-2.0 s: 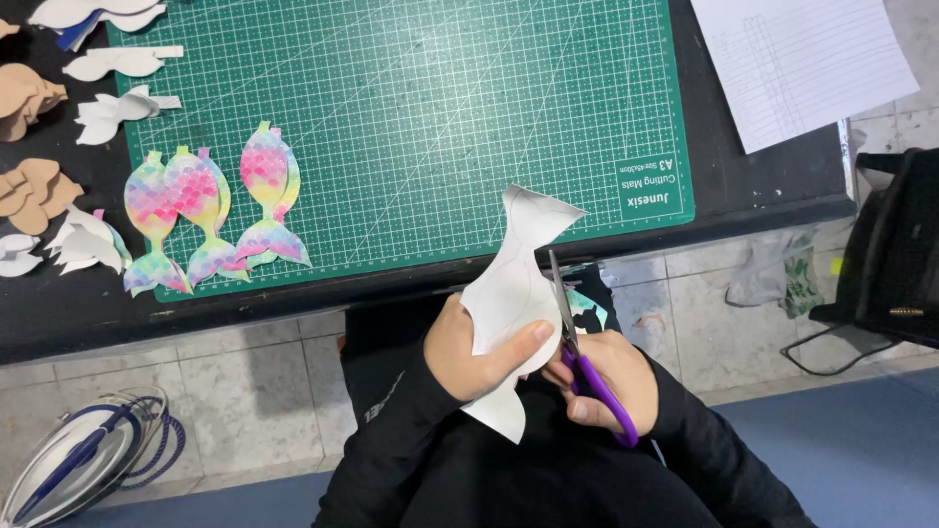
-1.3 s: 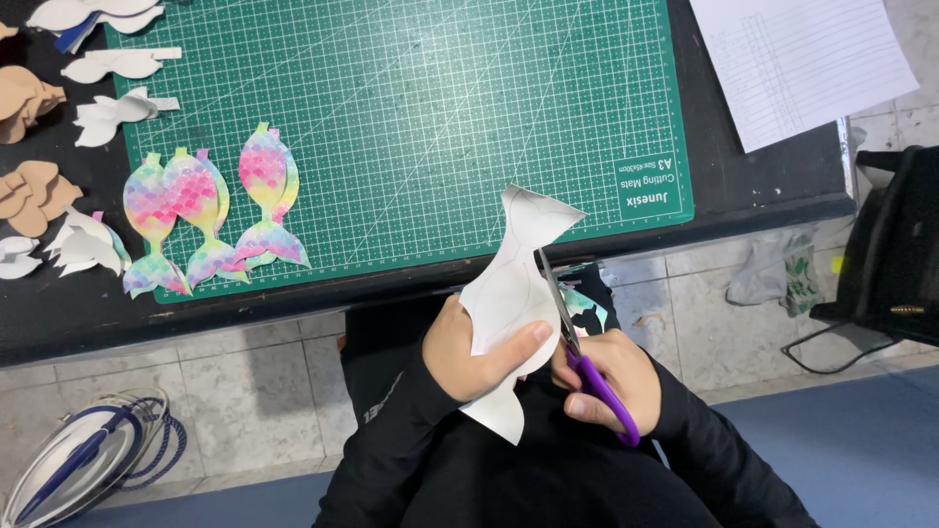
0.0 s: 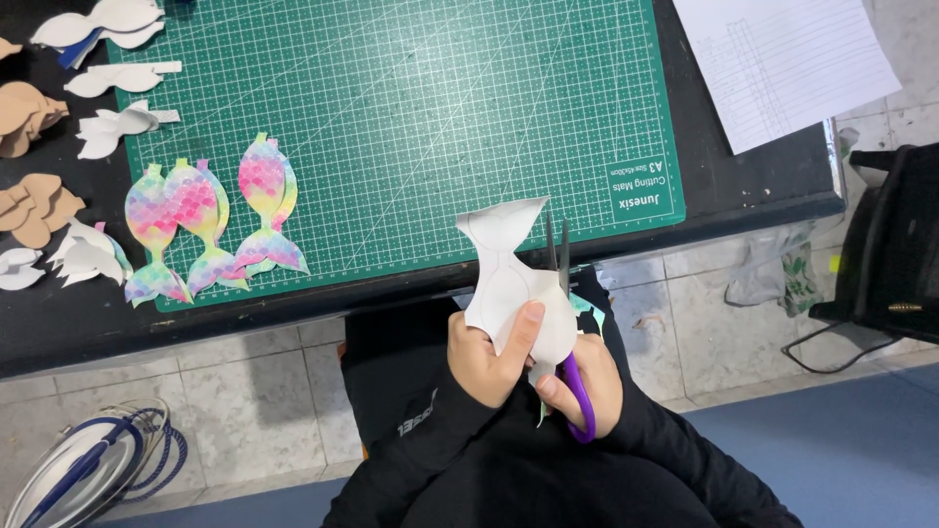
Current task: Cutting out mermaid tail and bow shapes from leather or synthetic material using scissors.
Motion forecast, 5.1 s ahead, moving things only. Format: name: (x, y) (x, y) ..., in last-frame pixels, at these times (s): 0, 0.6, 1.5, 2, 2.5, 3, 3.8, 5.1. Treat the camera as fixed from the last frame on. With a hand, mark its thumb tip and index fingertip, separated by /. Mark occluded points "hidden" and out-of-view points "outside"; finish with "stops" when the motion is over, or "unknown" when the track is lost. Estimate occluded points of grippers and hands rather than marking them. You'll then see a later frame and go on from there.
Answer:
purple-handled scissors: (566, 352) (616, 287) (597, 362) (569, 336) (571, 334) (572, 331) (572, 347) (572, 346)
white-backed mermaid tail piece: (516, 293) (524, 317) (516, 254) (522, 261) (524, 265) (530, 262) (546, 262) (549, 261)
left hand: (536, 309)/(533, 347) (537, 329)/(485, 353) (530, 286)/(546, 301) (538, 294)/(548, 312) (540, 298)/(551, 302) (550, 296)/(543, 317) (532, 291)/(530, 294) (535, 290)/(533, 298)
right hand: (539, 379)/(530, 372) (558, 323)/(566, 328) (577, 415)/(583, 395) (544, 385)/(554, 366) (543, 376)/(557, 367) (541, 371)/(560, 370) (561, 402)/(571, 377) (553, 393)/(575, 382)

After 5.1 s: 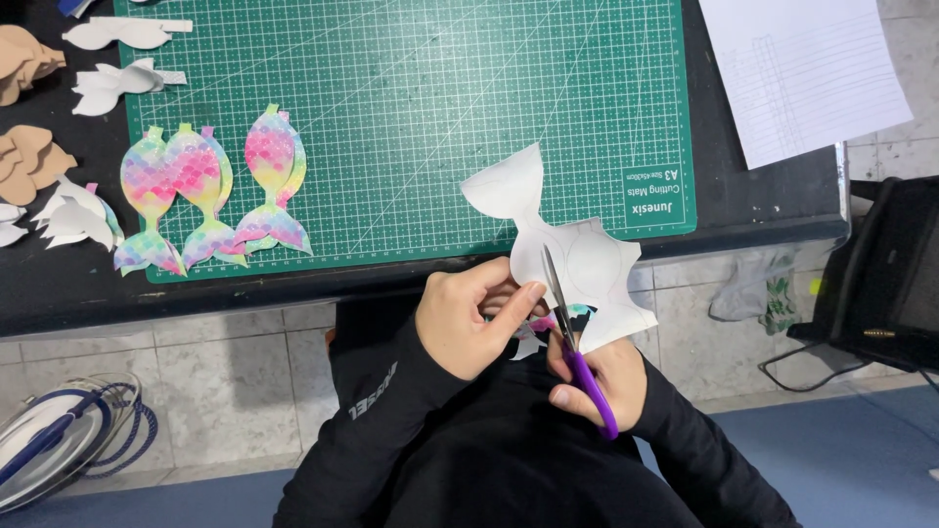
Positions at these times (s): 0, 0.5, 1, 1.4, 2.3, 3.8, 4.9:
purple-handled scissors: (569, 345) (562, 333) (561, 329) (564, 335) (567, 331) (574, 329) (554, 328)
white-backed mermaid tail piece: (555, 257) (545, 256) (543, 253) (542, 252) (542, 258) (525, 251) (527, 253)
left hand: (540, 285)/(535, 294) (543, 287)/(539, 292) (542, 284)/(537, 295) (542, 284)/(537, 297) (542, 285)/(547, 294) (543, 289)/(535, 318) (525, 280)/(518, 297)
right hand: (548, 392)/(569, 382) (534, 381)/(542, 373) (536, 374)/(537, 370) (538, 375)/(546, 376) (546, 379)/(556, 375) (552, 386)/(571, 381) (545, 386)/(544, 380)

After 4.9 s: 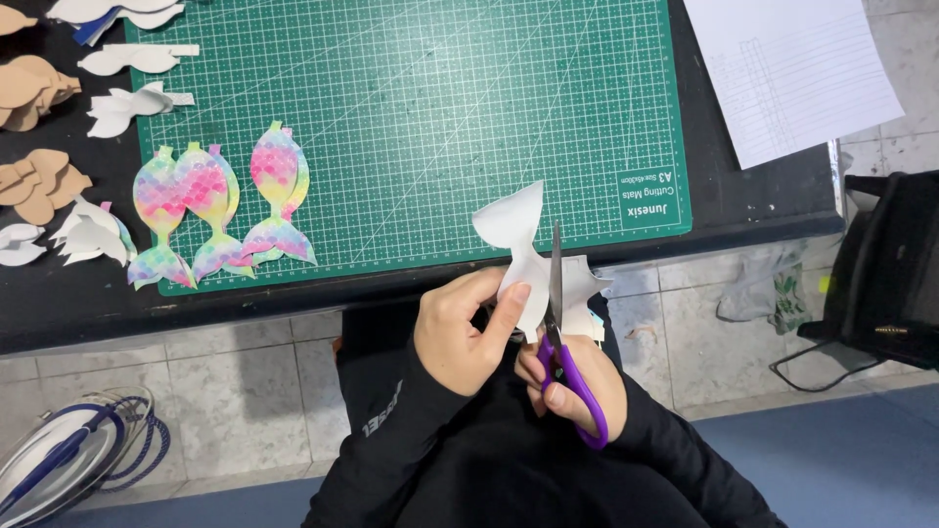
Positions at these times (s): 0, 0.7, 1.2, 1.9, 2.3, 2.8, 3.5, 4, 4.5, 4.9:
purple-handled scissors: (553, 334) (560, 341) stops
white-backed mermaid tail piece: (524, 261) (524, 267) (532, 272) (536, 275) (541, 279) (540, 284) (544, 289) (542, 293) (543, 295) (547, 300)
left hand: (522, 287)/(517, 304) (522, 291)/(500, 325) (531, 301)/(504, 337) (524, 290)/(510, 327) (530, 296)/(521, 325) (530, 300)/(518, 330) (534, 300)/(541, 314) (534, 303)/(545, 313) (534, 302)/(545, 318) (539, 292)/(539, 302)
right hand: (544, 391)/(545, 386) (545, 396)/(557, 393) (555, 400)/(558, 388) (557, 399)/(569, 393) (557, 395)/(562, 387) (558, 402)/(577, 393) (561, 402)/(565, 386) (562, 408)/(575, 393) (559, 410)/(579, 391) (555, 405)/(572, 391)

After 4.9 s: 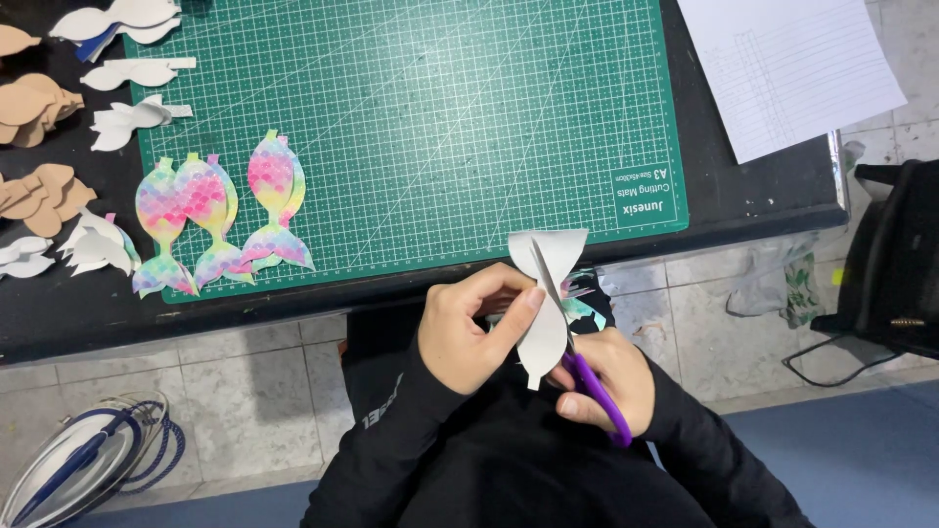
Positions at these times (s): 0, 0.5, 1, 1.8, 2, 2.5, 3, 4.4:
purple-handled scissors: (566, 343) (563, 335) (560, 334) (558, 329) (556, 328) (556, 327) (556, 326) (562, 320)
white-backed mermaid tail piece: (546, 299) (550, 305) (549, 305) (556, 298) (557, 297) (559, 297) (553, 297) (552, 321)
left hand: (537, 292)/(539, 302) (541, 299)/(547, 304) (541, 299)/(547, 299) (542, 280)/(536, 302) (541, 281)/(537, 302) (540, 285)/(538, 305) (535, 282)/(526, 311) (536, 290)/(510, 332)
right hand: (556, 404)/(574, 390) (543, 396)/(545, 380) (538, 393)/(548, 385) (535, 391)/(538, 375) (522, 389)/(522, 395) (530, 386)/(524, 392) (533, 386)/(541, 375) (546, 389)/(545, 372)

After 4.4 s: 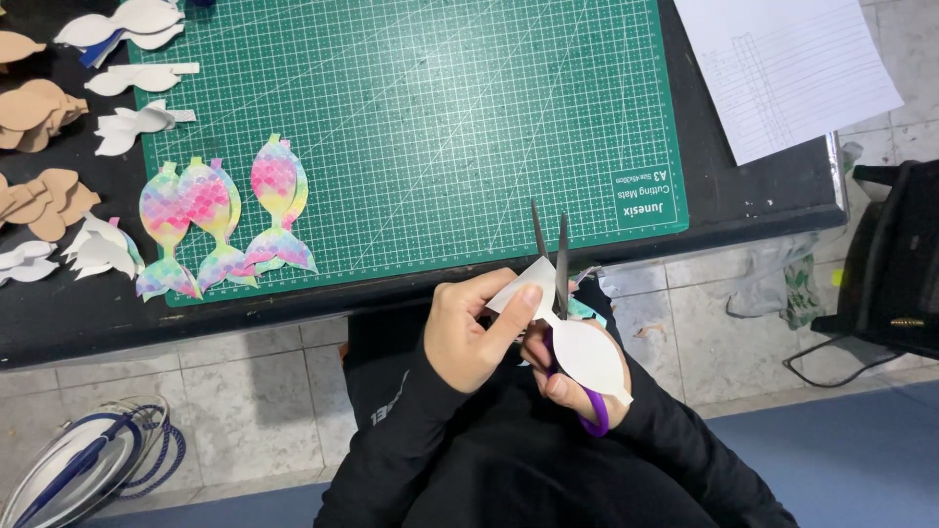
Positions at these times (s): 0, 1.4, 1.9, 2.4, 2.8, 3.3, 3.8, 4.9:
purple-handled scissors: (562, 320) (570, 334) (583, 257) (593, 152) (629, 226) (647, 260) (637, 259) (564, 343)
white-backed mermaid tail piece: (552, 320) (538, 334) (542, 271) (483, 125) (513, 312) (527, 334) (501, 274) (495, 270)
white jagged leftover material: (581, 282) (581, 282) (620, 252) (534, 103) (535, 116) stops
left hand: (536, 290)/(511, 332) (538, 304)/(513, 338) (537, 236)/(527, 269) (494, 83)/(458, 143) (541, 300)/(528, 279) (485, 300)/(515, 350) (543, 295)/(520, 268) (530, 283)/(507, 298)
right hand: (546, 387)/(545, 372) (561, 394)/(573, 378) (552, 335)/(586, 313) (561, 229)/(594, 200) (558, 273)/(565, 251) (574, 312)/(593, 301) (560, 288)/(574, 275) (539, 411)/(550, 363)

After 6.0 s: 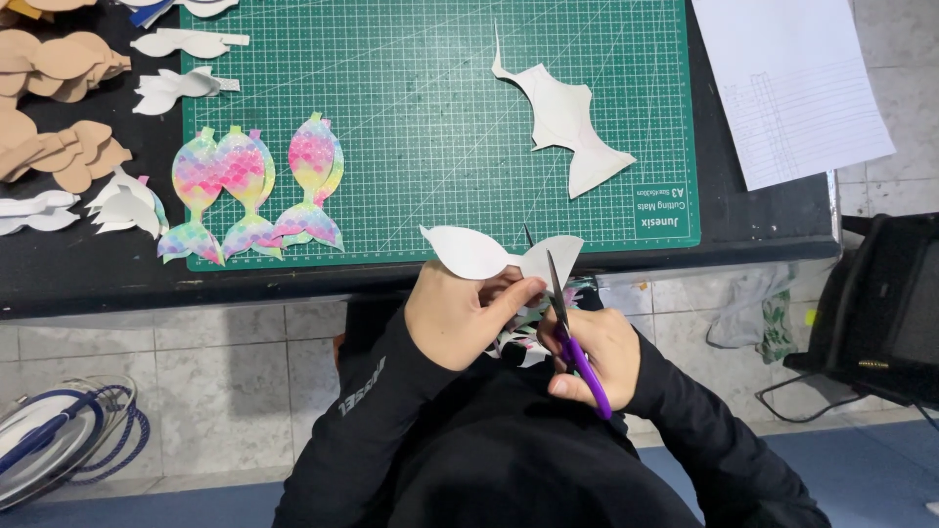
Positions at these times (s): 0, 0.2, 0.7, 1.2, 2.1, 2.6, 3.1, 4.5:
white-backed mermaid tail piece: (511, 260) (513, 260) (516, 263) (515, 264) (518, 272) (522, 273) (519, 273) (531, 289)
left hand: (538, 279)/(518, 280) (541, 279)/(523, 284) (552, 280)/(528, 279) (554, 277)/(527, 273) (541, 271)/(539, 276) (548, 275)/(548, 287) (549, 276)/(538, 275) (554, 289)/(551, 294)
right hand: (544, 392)/(556, 358) (544, 389)/(557, 361) (546, 386)/(554, 356) (535, 378)/(538, 357) (540, 378)/(538, 356) (542, 373)/(541, 345) (551, 383)/(570, 358) (568, 394)/(568, 365)

